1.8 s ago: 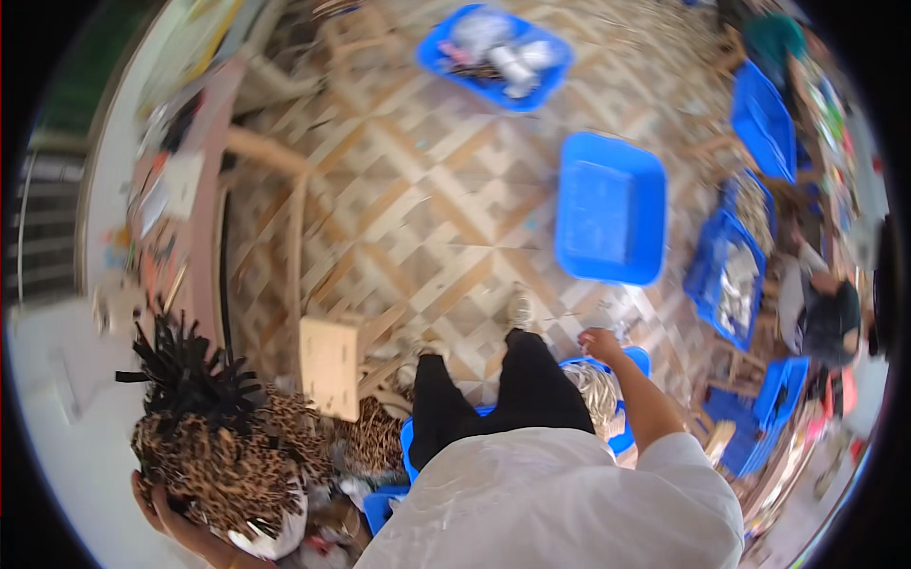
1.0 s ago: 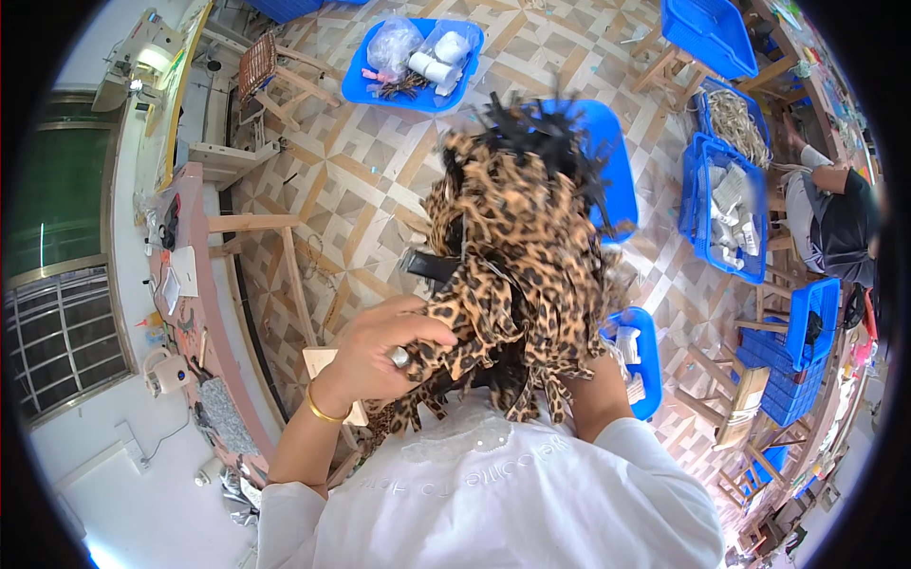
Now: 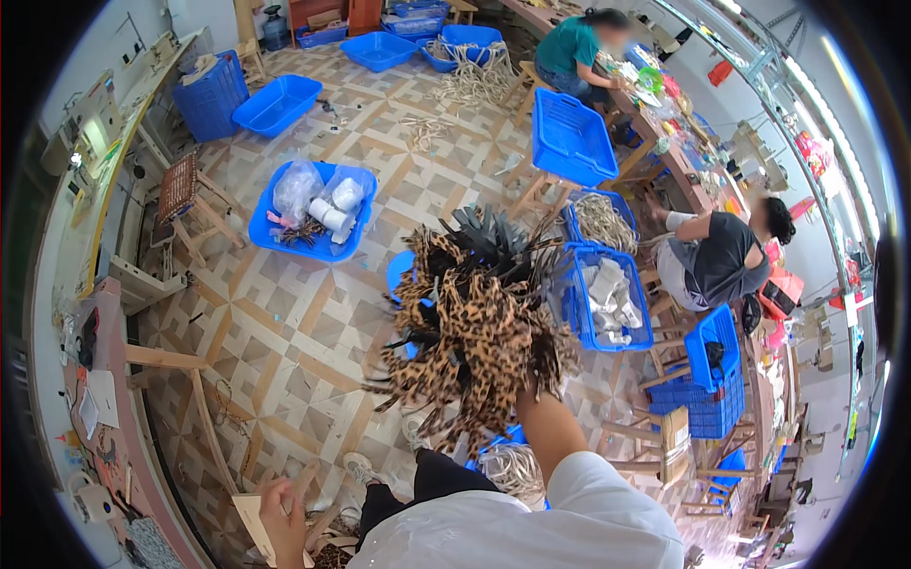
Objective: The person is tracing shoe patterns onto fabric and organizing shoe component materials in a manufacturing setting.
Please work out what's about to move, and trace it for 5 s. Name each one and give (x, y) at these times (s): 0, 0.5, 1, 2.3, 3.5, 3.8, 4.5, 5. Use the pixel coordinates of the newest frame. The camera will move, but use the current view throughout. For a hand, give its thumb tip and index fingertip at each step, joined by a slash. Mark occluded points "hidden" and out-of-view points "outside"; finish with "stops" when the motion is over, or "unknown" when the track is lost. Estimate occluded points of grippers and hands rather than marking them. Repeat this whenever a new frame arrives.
large bundle of leopard-print and black strips: (477, 320) (426, 297) stops
bunch of black shoe upper pieces: hidden hidden (136, 563) (136, 563) (136, 563) (136, 563) (136, 563) outside
gray-backed shoe upper piece: (106, 462) (106, 462) (106, 462) (106, 462) (107, 441) (111, 459) (122, 496) hidden
left hand: (300, 503)/(291, 490) (320, 483)/(316, 480) (275, 507)/(276, 506) outside outside outside (151, 565)/outside outside
right hand: (534, 372)/(532, 381) (490, 415)/(491, 418) (390, 313)/(386, 318) (122, 402)/(115, 392) (113, 420)/(112, 414) (113, 472)/(110, 464) (133, 495)/(131, 484) (132, 563)/(132, 558)

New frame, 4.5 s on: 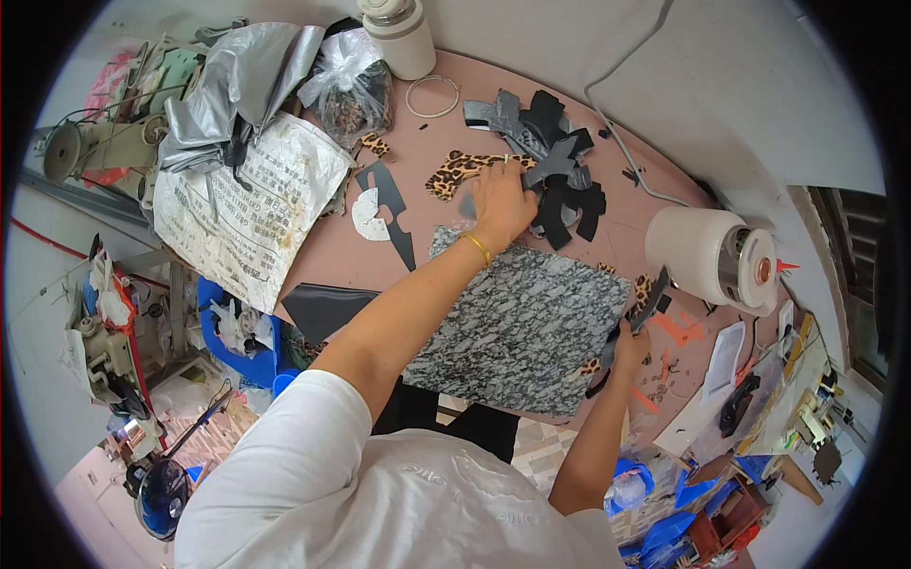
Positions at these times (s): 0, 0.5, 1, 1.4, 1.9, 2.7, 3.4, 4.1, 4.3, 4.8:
bunch of black shoe upper pieces: (562, 178) (500, 170) (266, 199) (203, 192) (221, 183) (243, 159) (298, 172) (298, 172) (298, 172) hidden
gray-backed shoe upper piece: (643, 306) (657, 233) (554, 198) (472, 179) (389, 167) (389, 167) (389, 167) hidden hidden hidden
stack of gray-backed leopard shoe uppers: hidden hidden hidden (539, 149) (539, 149) (566, 198) (579, 292) (639, 458) (584, 454) (618, 408)
left hand: (535, 199)/(520, 175) (523, 208)/(521, 191) (285, 243)/(289, 234) (227, 194)/(235, 193) (235, 197)/(230, 191) (238, 194)/(217, 179) (523, 327)/(540, 283) (604, 447)/(606, 438) (570, 443)/(568, 430) (611, 366)/(599, 367)
right hand: (624, 320)/(633, 326) (583, 242)/(588, 242) (561, 183)/(587, 156) (427, 177)/(443, 155) (521, 165)/(519, 144) (571, 193)/(593, 183) (537, 327)/(546, 309) (617, 463)/(619, 466) (675, 447)/(677, 454) (685, 393)/(693, 392)

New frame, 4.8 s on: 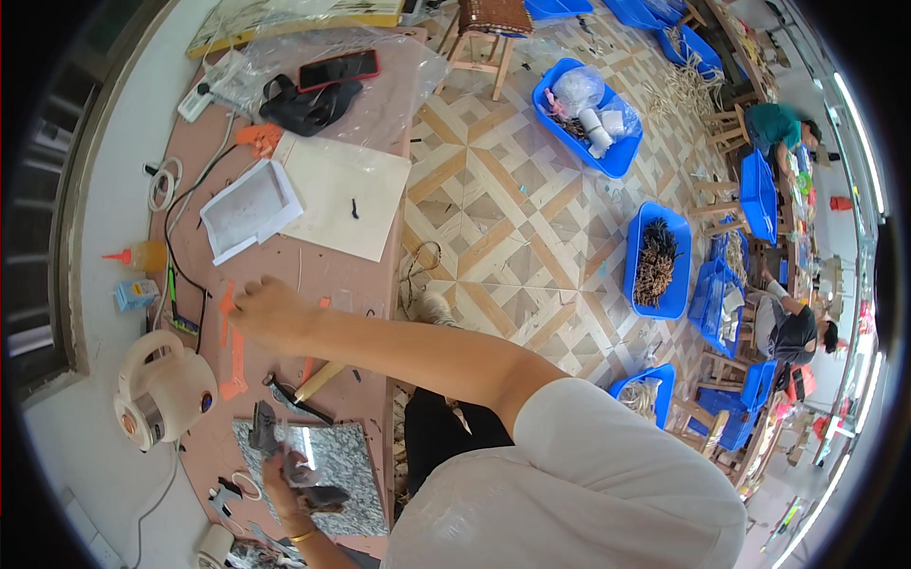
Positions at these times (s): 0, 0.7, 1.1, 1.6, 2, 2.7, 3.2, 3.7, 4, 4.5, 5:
blue plastic basin of supplies: (587, 117) (587, 117) (587, 117) (559, 147) (542, 177) stops
translucent plastic bag of thread: (578, 90) (578, 90) (578, 90) (578, 90) (506, 162) (466, 154) (420, 129) stops
clear bag of white tape rolls: (604, 128) (604, 128) (604, 128) (604, 128) (604, 128) (576, 207) (573, 227) (579, 227) (582, 180) (572, 180) (572, 180)
coiled leopard-print straps: hidden (565, 122) (565, 122) (565, 122) (565, 122) (565, 122) (544, 183) (513, 141) (499, 130) (490, 138) (504, 154)
small tied bundle of black-backed leopard strips: hidden hidden hidden hidden hidden (520, 211) (520, 211) (520, 211) (520, 211) (506, 227) (566, 189)
left hand: (274, 455)/(287, 450) (425, 301)/(406, 280) (531, 230)/(504, 211) (501, 181)/(470, 160) (514, 168)/(519, 145) (465, 130)/(462, 130) (532, 172)/(538, 170) (532, 132)/(530, 132) (517, 116)/(514, 117) (509, 118)/(508, 121) (539, 120)/(538, 122)
right hand: (256, 330)/(248, 320) (573, 234)/(572, 235) (568, 161)/(570, 151) (538, 206)/(544, 195) (501, 186)/(498, 185) (576, 244)/(576, 249) (587, 281)/(584, 282) (595, 257)/(592, 257) (601, 175)/(608, 169) (517, 232)/(513, 233) (577, 199)/(570, 199)

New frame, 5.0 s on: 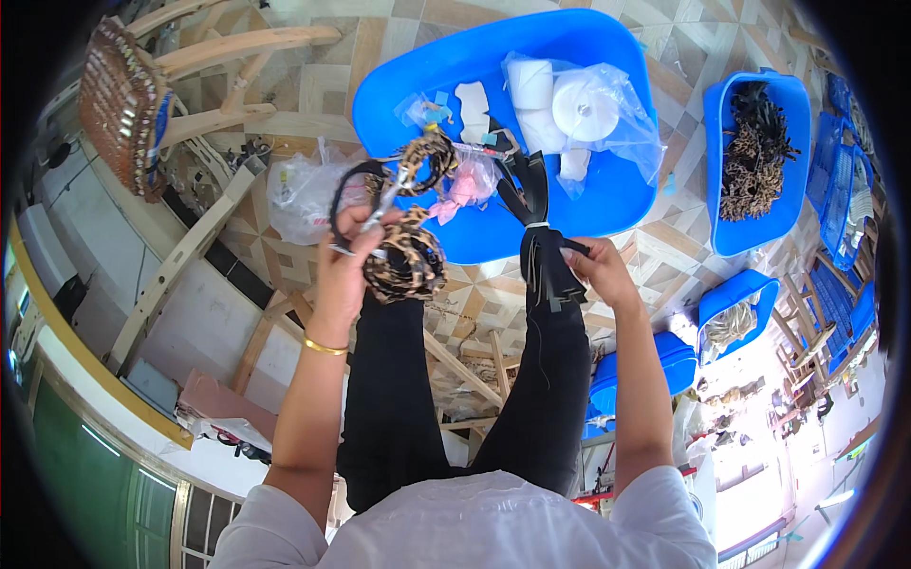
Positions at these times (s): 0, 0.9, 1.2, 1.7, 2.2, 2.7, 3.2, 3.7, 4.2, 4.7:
wooden-handled hammer: hidden hidden (392, 483) (392, 483) (390, 477) (311, 464) (321, 473) stops
coiled leopard-print straps: (401, 220) (452, 124) (452, 124) hidden hidden hidden hidden hidden hidden hidden
small tied bundle of black-backed leopard strips: (538, 228) (556, 226) (483, 272) hidden hidden hidden hidden hidden hidden hidden
small gray fabric scrap: hidden hidden hidden hidden hidden hidden (419, 471) (480, 500) stops
left hand: (376, 231)/(382, 214) (454, 327)/(445, 309) (508, 387)/(502, 372) (514, 430)/(509, 420) (436, 503)/(433, 505) (411, 482)/(406, 486) (415, 487)/(410, 490) (465, 513)/(461, 515) (426, 513)/(425, 509) (437, 510)/(435, 509)
right hand: (561, 254)/(552, 249) (633, 275)/(627, 245) (690, 306)/(687, 285) (479, 405)/(474, 398) (396, 469)/(384, 467) (316, 458)/(308, 454) (395, 487)/(391, 490) (402, 489)/(397, 494) (432, 514)/(423, 507) (404, 513)/(402, 515)

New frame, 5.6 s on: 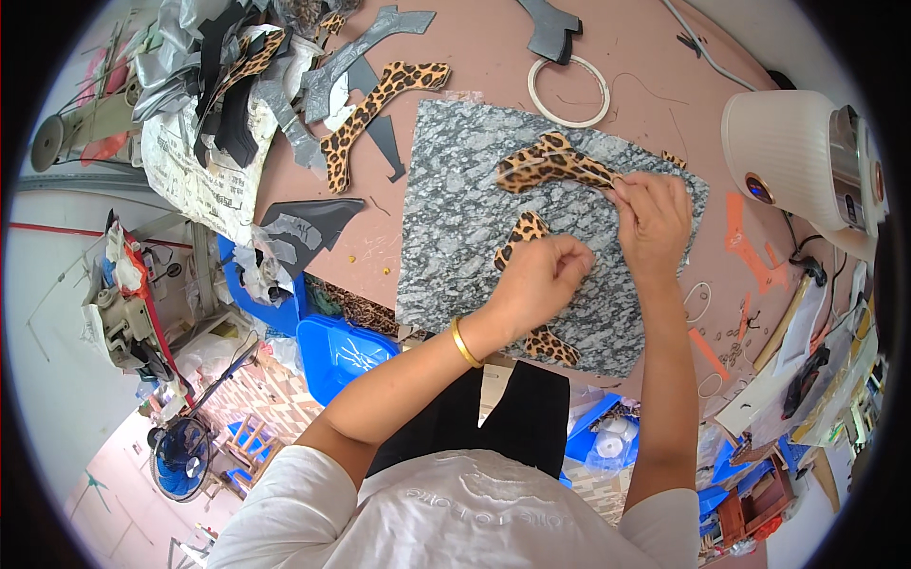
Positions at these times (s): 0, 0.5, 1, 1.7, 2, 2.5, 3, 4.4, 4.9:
leopard-print shoe upper piece: (569, 165) (544, 252) (613, 265) stops
leopard-print shoe upper piece: hidden (589, 185) (559, 44) (561, 13) stops
large orange shoe pattern: (747, 253) (747, 253) (747, 253) (745, 322) (703, 366) (695, 363) (691, 330) (687, 302) (675, 316)
long orange pattern strip: (708, 352) (708, 352) (708, 352) (708, 352) (677, 345) (684, 347) (669, 357) hidden hidden
left hand: (586, 262)/(585, 263) (564, 171)/(573, 148) (534, 38)/(554, 17) (474, 258)/(452, 236) (643, 346)/(649, 333) (676, 370)/(667, 368) (689, 304)/(698, 303) (689, 323)/(689, 316) (658, 322)/(659, 314)
right hand: (615, 194)/(622, 183) (591, 258)/(595, 254) (683, 285)/(696, 269) (736, 349)/(748, 333) (688, 361)/(697, 356) (686, 369)/(697, 364) (727, 329)/(734, 326) (661, 333)/(657, 323) (669, 316)/(666, 312)

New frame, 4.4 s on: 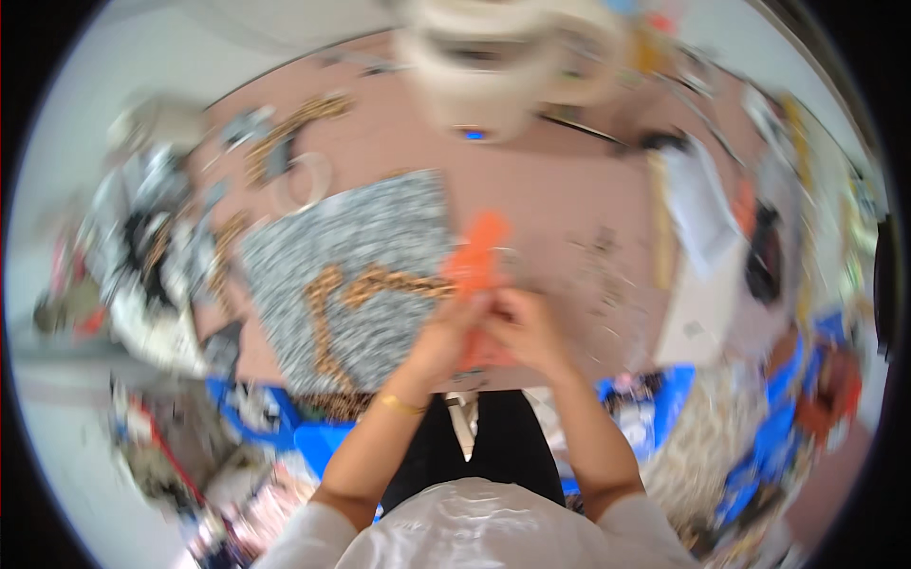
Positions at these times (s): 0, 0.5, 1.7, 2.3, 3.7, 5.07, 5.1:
large orange shoe pattern: (477, 277) (462, 291) (497, 382) (632, 526) (719, 542) (838, 383) (841, 382)
left hand: (482, 296)/(503, 287) (435, 312)/(440, 304) (482, 381)/(488, 384) (643, 536)/(637, 534) (722, 549)/(717, 548) (840, 384)/(841, 382) (843, 383)/(843, 381)
right hand: (478, 318)/(476, 310) (446, 301)/(450, 299) (499, 413)/(509, 393) (637, 548)/(642, 539) (722, 548)/(722, 546) (855, 273)/(855, 270) (857, 273)/(857, 270)

